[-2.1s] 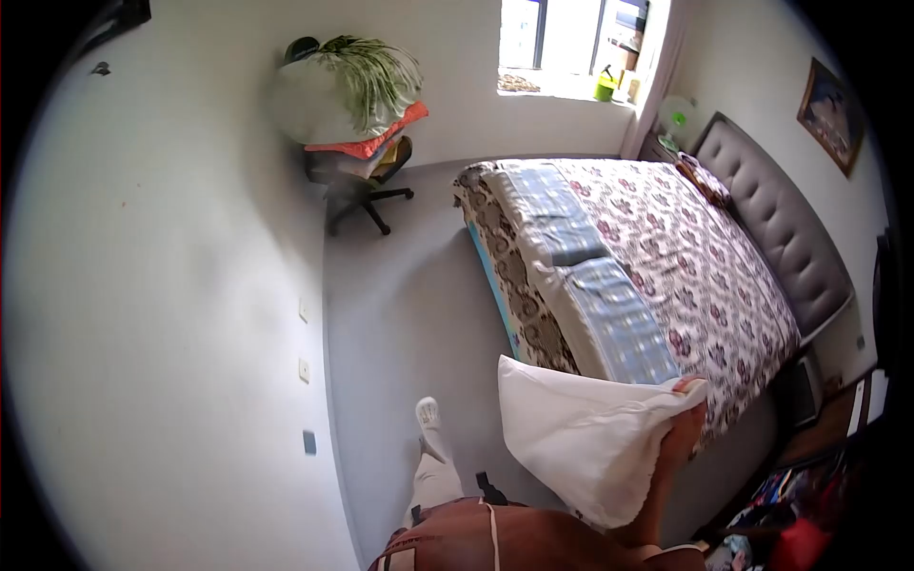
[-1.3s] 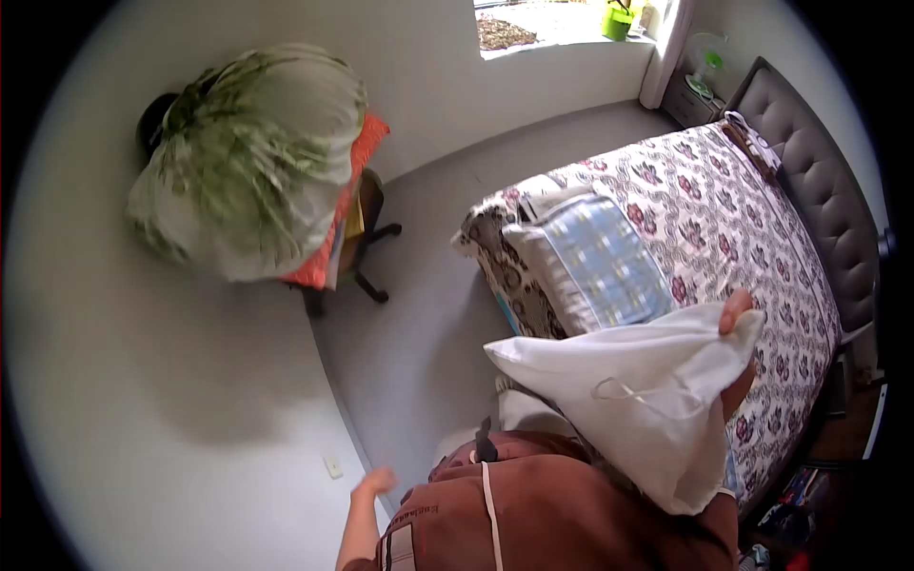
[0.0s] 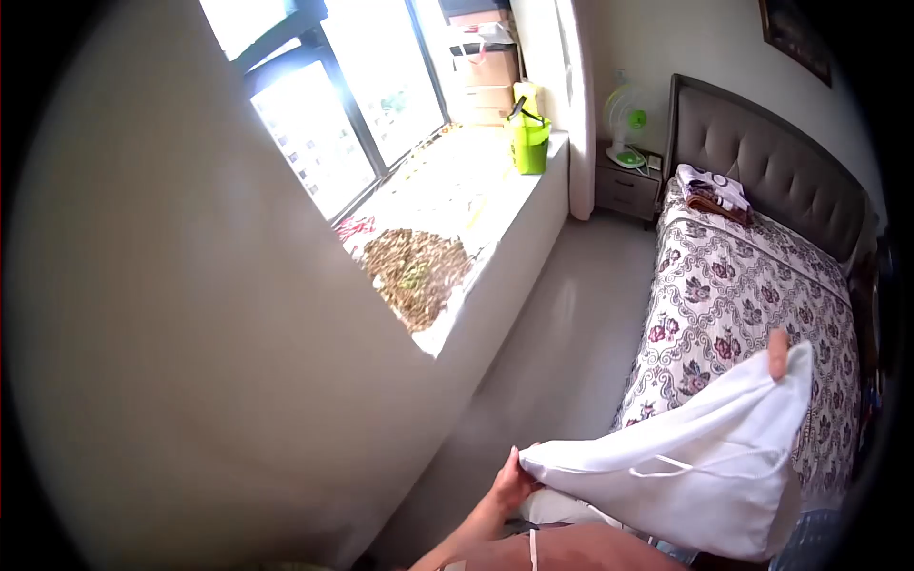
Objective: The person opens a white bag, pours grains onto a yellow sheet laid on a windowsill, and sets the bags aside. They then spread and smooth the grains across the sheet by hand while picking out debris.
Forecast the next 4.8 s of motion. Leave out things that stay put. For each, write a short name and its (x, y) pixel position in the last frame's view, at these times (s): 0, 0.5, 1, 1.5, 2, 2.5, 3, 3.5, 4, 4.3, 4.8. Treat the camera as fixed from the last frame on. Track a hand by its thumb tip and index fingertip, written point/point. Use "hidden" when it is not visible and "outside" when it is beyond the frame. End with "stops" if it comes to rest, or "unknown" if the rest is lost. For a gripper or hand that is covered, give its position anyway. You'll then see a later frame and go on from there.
white drawstring laundry bag: (693, 468) (662, 211) (565, 114) (477, 85) (425, 130) (423, 149) (425, 130) (421, 157) (414, 139) (423, 119) (428, 115)
left hand: (516, 450)/(542, 444) (508, 252)/(530, 251) (486, 183)/(493, 180) (399, 132)/(398, 133) (359, 132)/(362, 134) (387, 139)/(388, 144) (405, 211)/(403, 220) (413, 243)/(417, 245) (388, 208)/(389, 209) (379, 156)/(378, 159) (379, 120)/(378, 124)
right hand: (792, 303)/(782, 321) (723, 107)/(721, 115) (558, 35)/(557, 36) (492, 53)/(489, 51) (452, 113)/(452, 117) (447, 140)/(446, 141) (423, 140)/(419, 140) (400, 133)/(395, 131) (401, 101)/(398, 103) (422, 87)/(418, 91) (447, 81)/(443, 85)

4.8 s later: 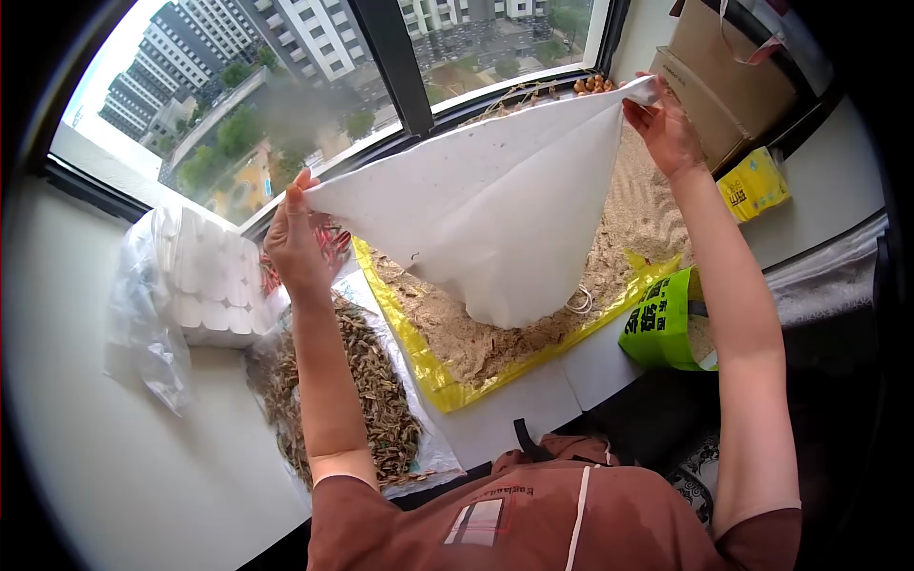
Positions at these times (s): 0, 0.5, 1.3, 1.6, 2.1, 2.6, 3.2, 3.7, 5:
white drawstring laundry bag: (500, 207) (491, 214) (494, 211) (479, 199) (472, 201) (493, 133) (502, 159) (563, 235) (538, 142)
left hand: (292, 190)/(305, 176) (289, 192)/(295, 181) (284, 205)/(286, 196) (284, 210)/(283, 206) (318, 225)/(311, 210) (326, 129)/(345, 111) (346, 165)/(372, 131) (531, 160)/(507, 72) (422, 92)/(418, 74)
right hand: (659, 79)/(638, 77) (680, 113)/(661, 117) (615, 142)/(605, 115) (649, 138)/(637, 133) (612, 186)/(603, 162) (647, 106)/(630, 100) (728, 144)/(708, 147) (528, 170)/(520, 96) (640, 121)/(616, 113)

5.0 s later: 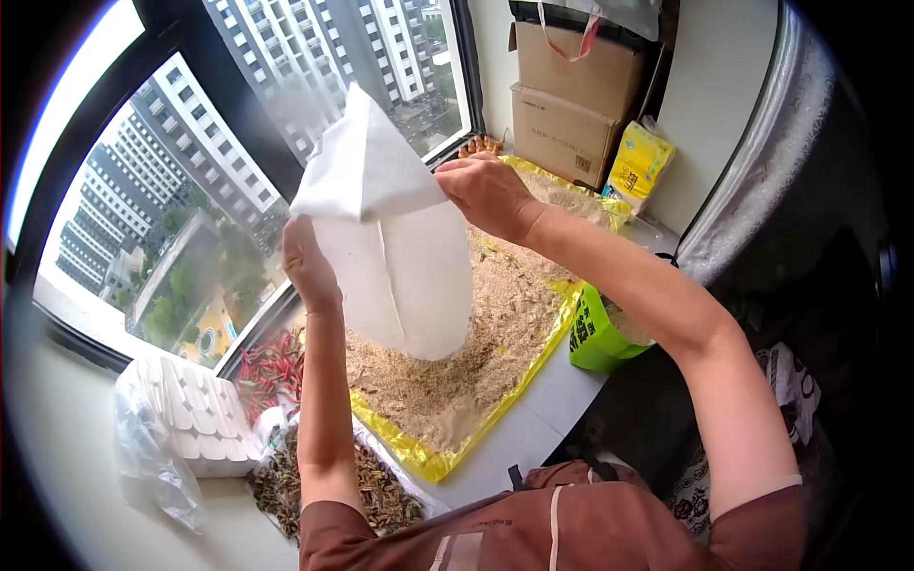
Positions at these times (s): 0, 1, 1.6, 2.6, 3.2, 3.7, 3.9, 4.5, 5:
white drawstring laundry bag: (388, 236) (476, 146) (463, 164) (382, 215) (456, 400) (343, 490) (296, 497) (290, 456) (377, 425)
left hand: (304, 229)/(299, 215) (389, 182)/(366, 141) (463, 362)/(468, 356) (266, 341)/(296, 285) (319, 503)/(257, 458) outside/(254, 568) outside/(222, 568) (201, 488)/(165, 447) (339, 468)/(311, 419)
right hand: (445, 185)/(427, 189) (502, 128)/(512, 101) (519, 68)/(532, 61) (585, 213)/(573, 221) (548, 320)/(530, 269) (505, 398)/(490, 365) (462, 413)/(446, 383) (412, 407)/(407, 365) (433, 398)/(405, 364)

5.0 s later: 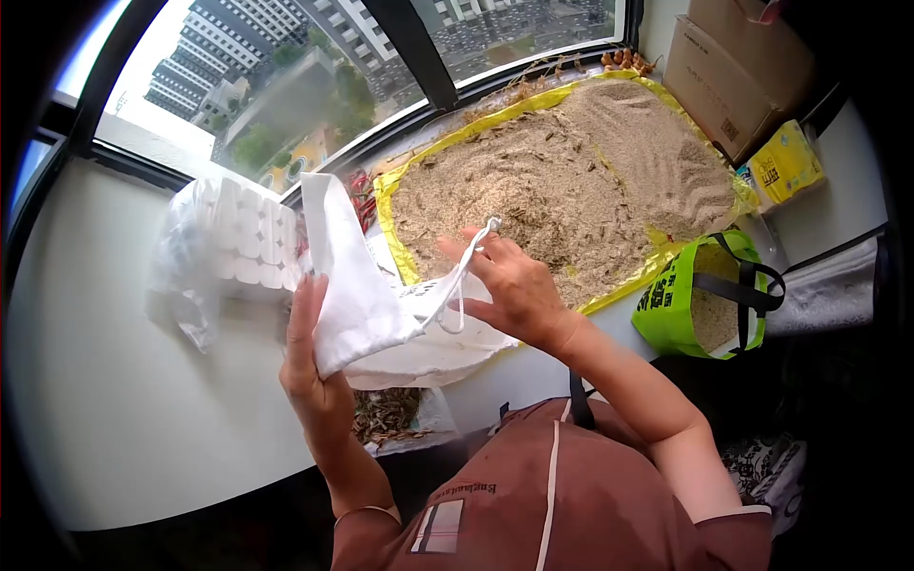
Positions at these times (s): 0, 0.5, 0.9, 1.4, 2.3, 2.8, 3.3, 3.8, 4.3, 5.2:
white drawstring laundry bag: (383, 304) (410, 284) (339, 245) (347, 275) (287, 152) outside (449, 15) (261, 234) (337, 313) (515, 278)
left hand: (320, 337)/(302, 277) (360, 346)/(350, 299) (395, 278)/(372, 252) (365, 304)/(350, 275) (98, 151)/(102, 134) unknown
right hand: (464, 295)/(446, 245) (469, 230)/(464, 216) (507, 253)/(502, 245) (469, 266)/(468, 250) (629, 88)/(607, 86) (596, 118)/(591, 117) (582, 132)/(573, 130) (399, 296)/(366, 255) (438, 392)/(425, 383) (747, 313)/(748, 304)

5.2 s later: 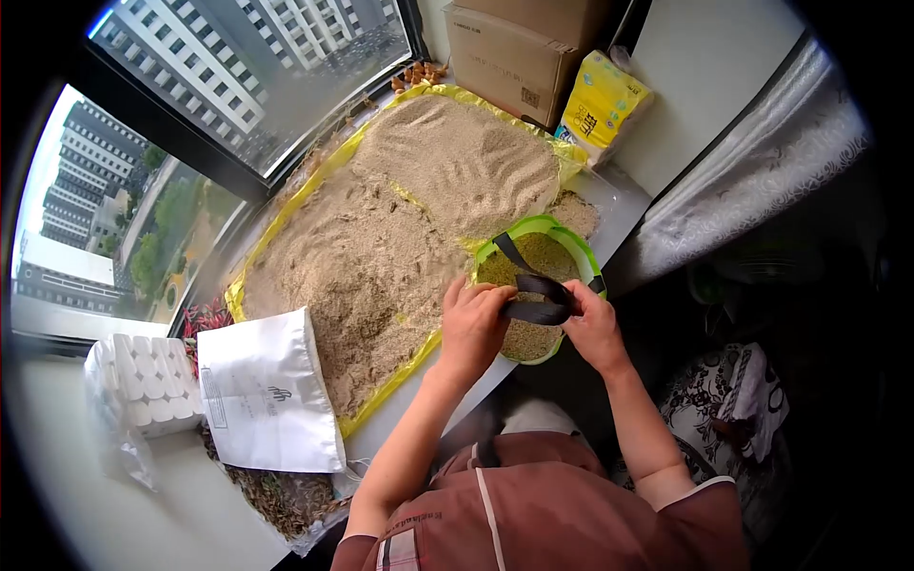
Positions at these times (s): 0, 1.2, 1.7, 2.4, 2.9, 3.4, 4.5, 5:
white drawstring laundry bag: (269, 393) (246, 415) (236, 455) (233, 477) (226, 453) (219, 447) (208, 472) (215, 453)
green tote bag with black handles: (534, 290) (494, 353) (367, 465) (345, 466) (323, 462) (293, 462) (277, 472) (277, 463)
left hand: (509, 314)/(513, 287) (335, 449)/(325, 441) (310, 477)/(299, 468) (307, 478)/(296, 473) (294, 464)/(305, 463) (302, 463)/(307, 455) (279, 467)/(279, 454) (292, 473)/(295, 462)
right hand: (553, 308)/(554, 297) (526, 317)/(525, 340) (313, 526)/(327, 508) (292, 501)/(303, 491) (270, 484)/(281, 485) (225, 456)/(237, 460) (215, 446)/(228, 452) (210, 445)/(232, 451)

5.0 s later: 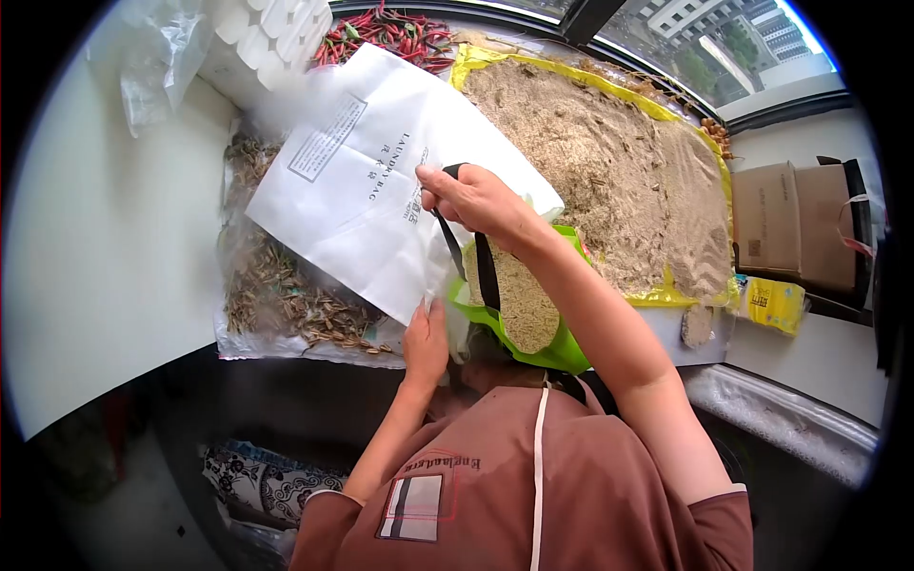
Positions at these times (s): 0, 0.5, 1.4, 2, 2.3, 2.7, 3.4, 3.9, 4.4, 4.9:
white drawstring laundry bag: (393, 183) (376, 180) (444, 153) (475, 182) (462, 182) (492, 160) (480, 180) (475, 177) (474, 172) (428, 143)
green tote bag with black handles: (521, 303) (509, 275) (559, 291) (621, 295) (621, 295) (621, 295) (621, 295) (577, 317) (550, 327) (480, 226)
left hand: (435, 300)/(430, 284) (422, 293)/(416, 283) (488, 262)/(492, 231) (521, 277)/(526, 248) (532, 290)/(543, 260) (554, 323)/(572, 295) (444, 369)/(421, 342) (443, 329)/(433, 313) (458, 309)/(460, 297) (432, 276)/(442, 271)
right hand: (415, 168)/(426, 209) (488, 349)/(481, 329) (481, 298)/(473, 286) (608, 259)/(613, 230) (547, 220)/(549, 188) (583, 238)/(567, 224) (585, 287)/(579, 267) (591, 286)/(562, 298) (579, 276)/(556, 281) (570, 207)/(559, 207)

